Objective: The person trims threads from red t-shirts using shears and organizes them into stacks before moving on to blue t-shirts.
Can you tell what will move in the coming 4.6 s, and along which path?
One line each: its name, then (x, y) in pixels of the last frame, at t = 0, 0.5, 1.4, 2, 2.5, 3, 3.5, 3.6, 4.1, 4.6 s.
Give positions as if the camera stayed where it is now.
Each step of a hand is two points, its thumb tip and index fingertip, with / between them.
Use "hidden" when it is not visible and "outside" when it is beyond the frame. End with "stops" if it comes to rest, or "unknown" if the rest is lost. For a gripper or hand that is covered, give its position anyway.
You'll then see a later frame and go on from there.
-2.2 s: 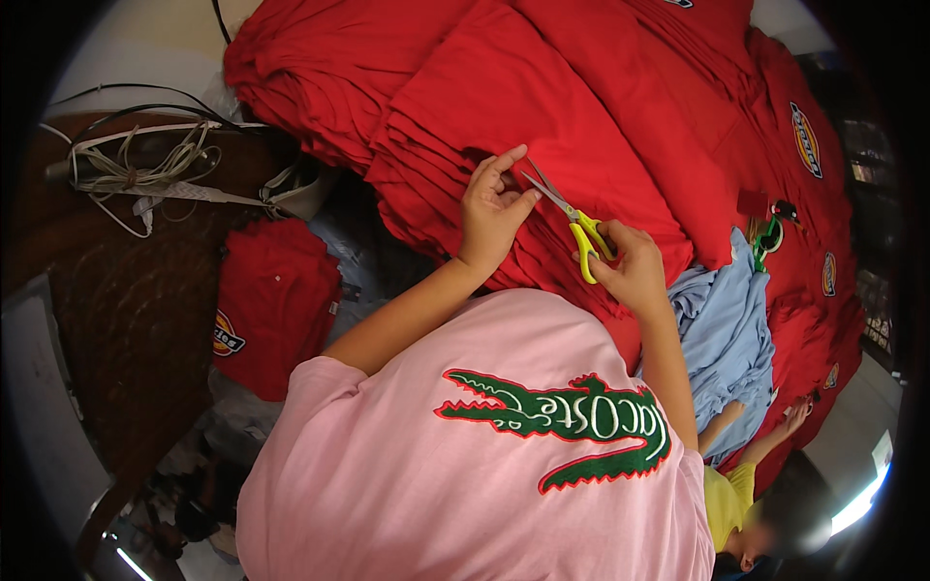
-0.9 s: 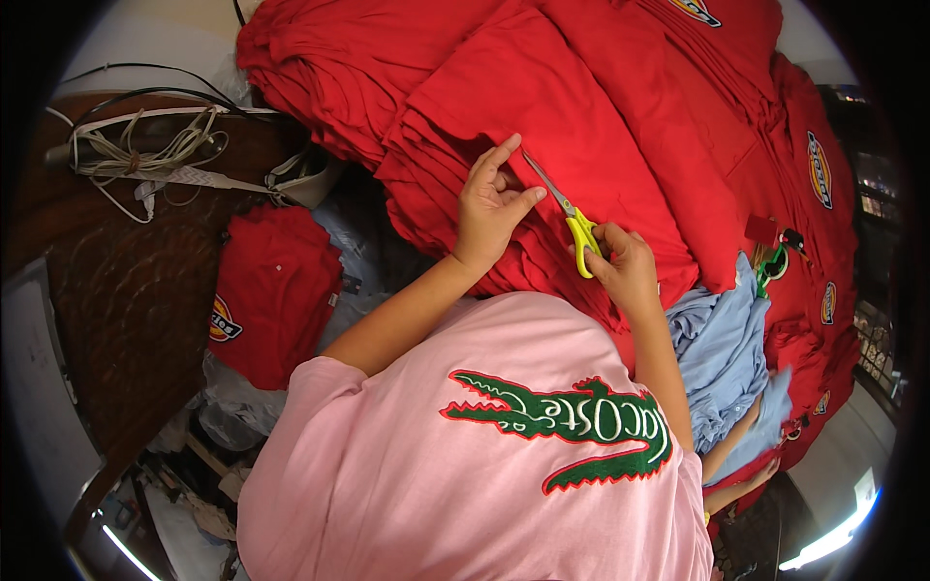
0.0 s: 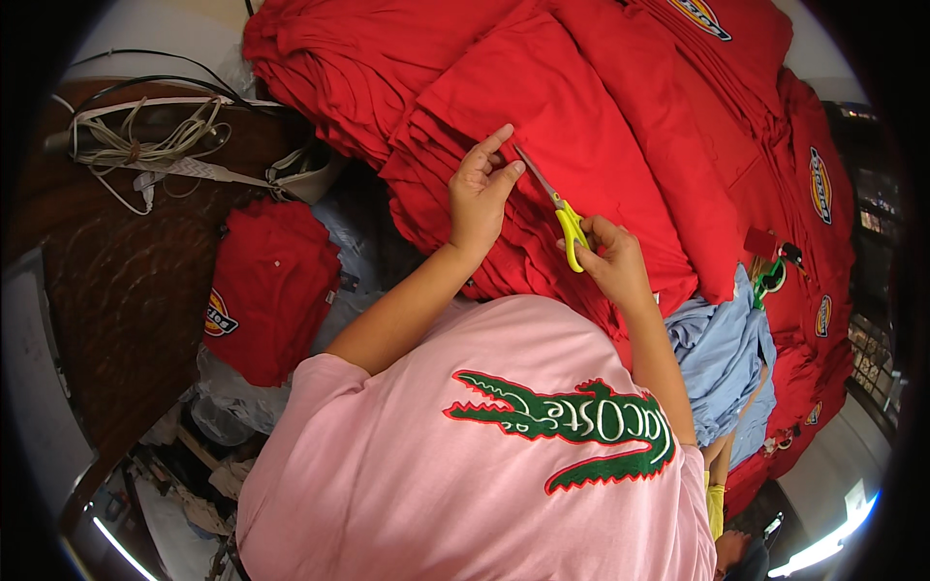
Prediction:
yellow-handled scissors: (562, 208) (559, 197) (521, 149) (518, 147) (519, 144) (524, 150) (516, 142) (517, 143) (729, 270) (633, 309)
red t-shirt: (559, 138) (556, 128) (564, 126) (560, 122) (562, 120) (562, 120) (562, 117) (562, 119) (557, 158) (570, 176)
left hand: (526, 174)/(503, 123) (523, 183)/(498, 131) (476, 130)/(455, 83) (474, 126)/(443, 78) (482, 132)/(438, 75) (485, 132)/(434, 74) (493, 141)/(442, 80) (492, 142)/(441, 81) (423, 107)/(394, 82) (395, 63)/(382, 66)
right hand: (570, 243)/(580, 236) (569, 234)/(581, 229) (537, 187)/(555, 172) (534, 182)/(547, 169) (535, 182)/(553, 167) (533, 186)/(550, 178) (525, 177)/(547, 168) (525, 178)/(546, 169) (683, 265)/(698, 267) (622, 326)/(632, 317)

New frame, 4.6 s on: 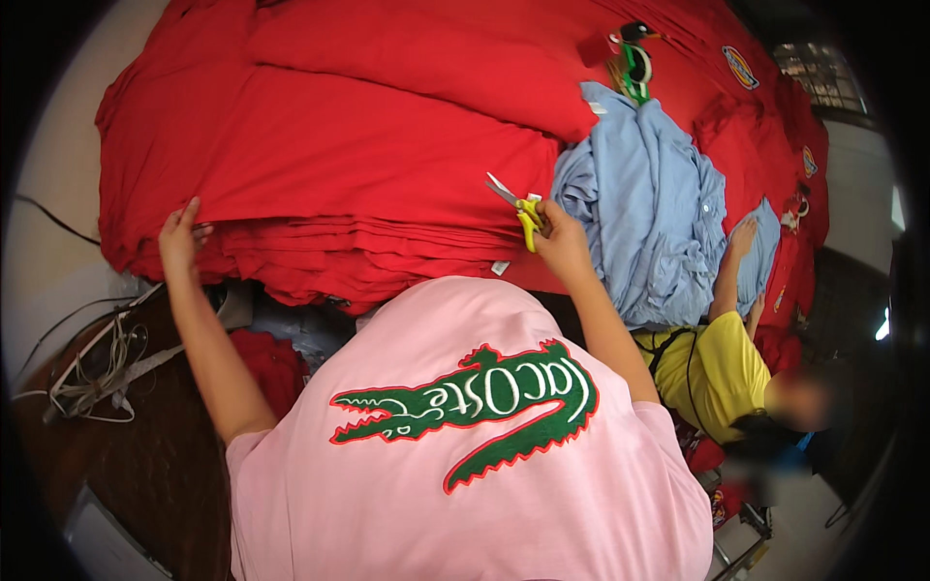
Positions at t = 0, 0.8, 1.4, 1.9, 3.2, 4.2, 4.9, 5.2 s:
yellow-handled scissors: (523, 206) (581, 166) (653, 191) (667, 204) hidden (530, 204) (633, 148) (568, 216)
red t-shirt: (378, 153) (402, 52) stops
red t-shirt: hidden (391, 161) (391, 161) (391, 161) (391, 161) (341, 165) (396, 175) (398, 173)
left hand: (195, 200)/(193, 207) (472, 202)/(473, 179) (549, 194)/(559, 177) (573, 142)/(583, 125) (386, 302)/(379, 289) (241, 208)/(228, 213) (323, 175)/(326, 163) (415, 231)/(412, 223)
right hand: (526, 228)/(528, 213) (591, 190)/(610, 171) (628, 193)/(656, 184) (638, 196)/(663, 193) (424, 206)/(407, 182) (549, 222)/(545, 201) (599, 171)/(595, 167) (546, 242)/(549, 235)

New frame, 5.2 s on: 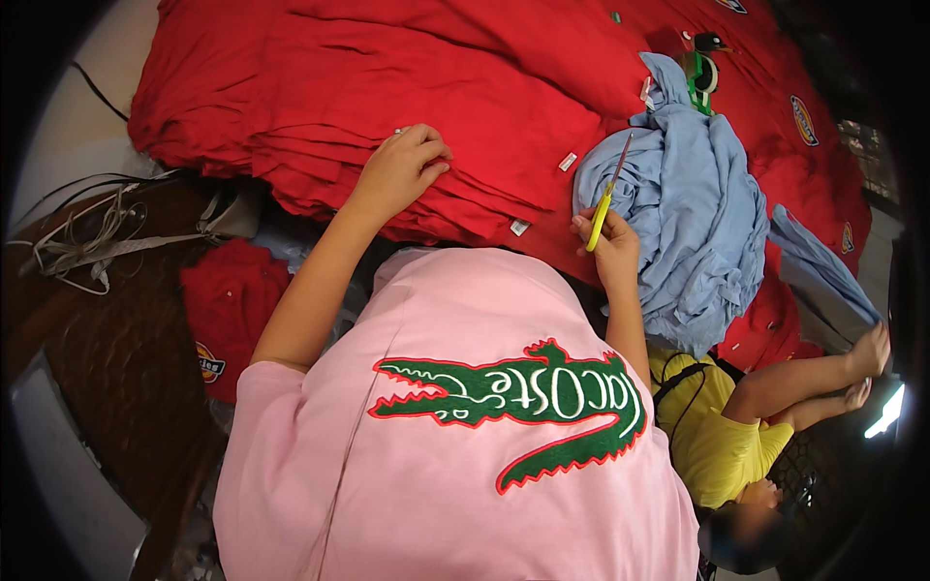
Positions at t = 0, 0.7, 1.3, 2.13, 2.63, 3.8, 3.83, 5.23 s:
yellow-handled scissors: (606, 199) (590, 174) (529, 158) (503, 140) (513, 141) (531, 140) (536, 137) (330, 99)
red t-shirt: (443, 102) (417, 101) (418, 76) (425, 79) (422, 79) (412, 81) (410, 81) (381, 62)
left hand: (444, 166)/(444, 157) (503, 185)/(509, 183) (453, 116)/(446, 88) (459, 123)/(435, 75) (457, 118)/(433, 80) (479, 136)/(446, 88) (486, 140)/(452, 92) (286, 111)/(250, 93)
right hand: (577, 219)/(581, 213) (554, 198)/(566, 183) (537, 192)/(554, 179) (520, 175)/(528, 157) (525, 174)/(530, 169) (518, 179)/(540, 154) (514, 178)/(539, 149) (354, 119)/(367, 91)

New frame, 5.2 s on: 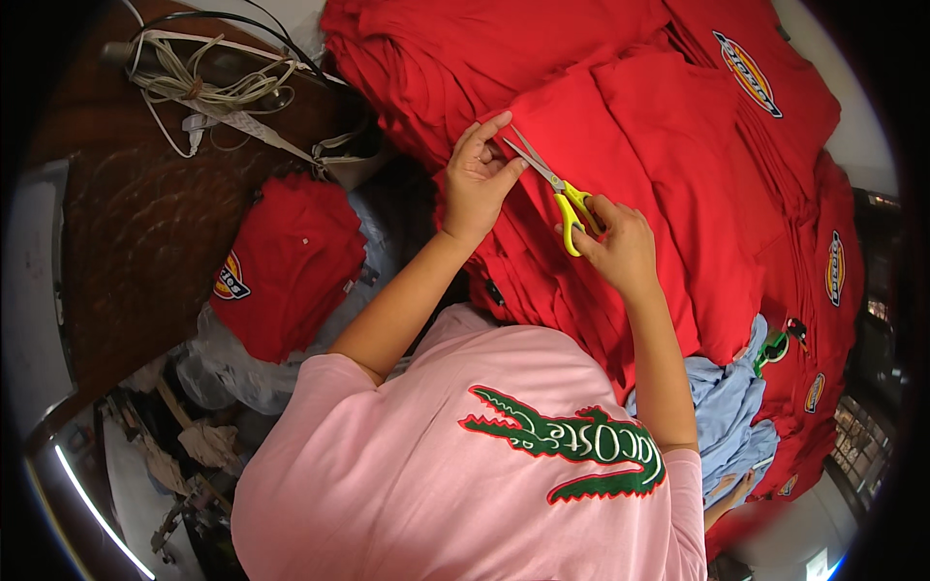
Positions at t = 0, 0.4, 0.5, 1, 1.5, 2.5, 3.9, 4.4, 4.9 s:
yellow-handled scissors: (562, 189) (565, 187) (565, 187) (547, 176) (701, 305) (672, 377) (643, 367) (723, 409) (631, 360)
red t-shirt: (596, 167) (593, 169) (593, 169) (592, 166) (588, 199) (690, 196) stops
red t-shirt: hidden hidden hidden hidden hidden (600, 228) (597, 228) (617, 255) (581, 216)
left hand: (523, 163)/(508, 114) (523, 160)/(497, 108) (521, 156)/(493, 106) (511, 151)/(480, 101) (484, 138)/(465, 109) (507, 207)/(510, 203) (470, 81)/(469, 88) (600, 74)/(601, 68) (456, 163)/(458, 154)
right hand: (570, 229)/(593, 213) (576, 223)/(589, 209) (576, 224)/(588, 211) (558, 213)/(573, 201) (654, 310)/(682, 310) (652, 382)/(658, 381) (624, 385)/(637, 377) (702, 395)/(711, 393) (614, 370)/(625, 362)

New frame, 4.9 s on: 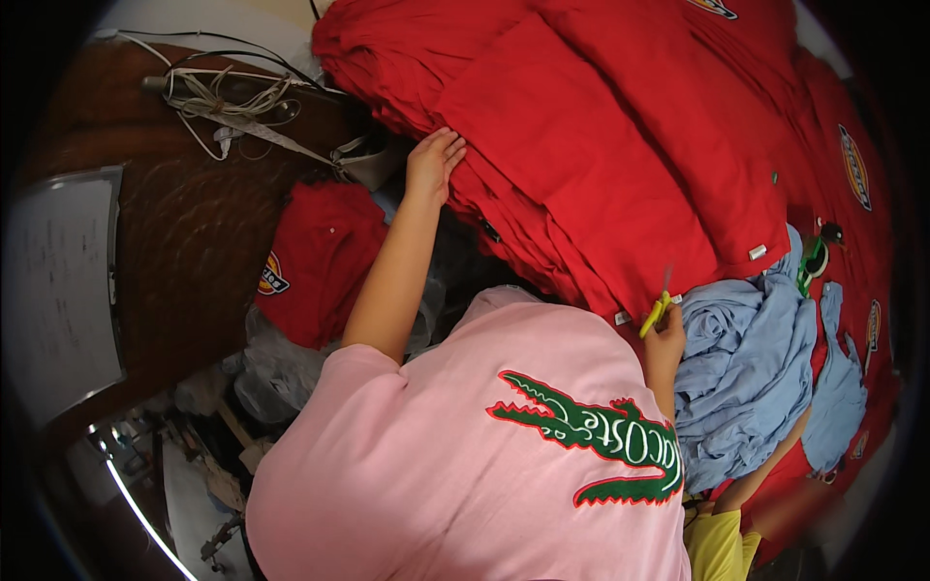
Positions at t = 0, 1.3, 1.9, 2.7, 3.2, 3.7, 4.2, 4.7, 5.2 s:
yellow-handled scissors: (663, 301) (539, 159) (530, 150) (524, 140) (524, 138) (512, 130) (523, 130) stops
red t-shirt: (574, 160) (561, 119) (565, 119) (567, 118) (565, 116) (566, 115) (573, 115) (578, 116) (580, 119)
left hand: (445, 134)/(449, 128) (501, 146)/(475, 98) (492, 133)/(467, 95) (486, 126)/(455, 88) (484, 123)/(451, 85) (480, 117)/(439, 79) (492, 123)/(455, 82) (479, 102)/(456, 77) (486, 110)/(451, 76)
right hand: (646, 314)/(657, 305) (556, 193)/(563, 176) (546, 181)/(555, 171) (539, 171)/(549, 162) (534, 167)/(543, 162) (526, 159)/(535, 151) (533, 161)/(546, 151) stops

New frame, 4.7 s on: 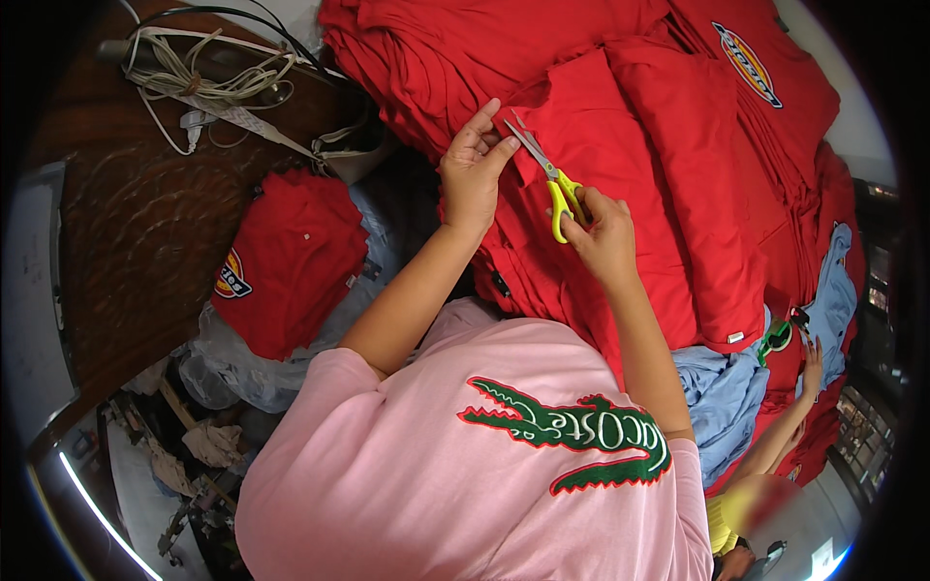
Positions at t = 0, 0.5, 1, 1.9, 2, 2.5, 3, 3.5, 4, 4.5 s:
yellow-handled scissors: (557, 177) (558, 180) (558, 180) (631, 346) (646, 355) (718, 387) (623, 332) (615, 333) (633, 372) (634, 363)
red t-shirt: (603, 167) (603, 168) (603, 168) (579, 202) (588, 198) (691, 187) stops
red t-shirt: hidden hidden hidden hidden hidden (628, 257) (610, 243) (608, 226) (601, 226) (591, 207)
left hand: (519, 142)/(497, 102) (524, 152)/(492, 99) (523, 163)/(481, 102) (463, 101)/(449, 106) (475, 84)/(465, 93) (585, 218)/(584, 213) (578, 282)/(571, 280) (602, 317)/(595, 312) (505, 173)/(506, 163) (493, 141)/(465, 84)
right hand: (560, 217)/(579, 209) (560, 218)/(575, 209) (564, 218)/(579, 219) (617, 365)/(630, 360) (630, 375)/(639, 366) (693, 385)/(694, 380) (601, 353)/(611, 348) (593, 347)/(605, 343) (612, 383)/(622, 377) (617, 382)/(623, 373)

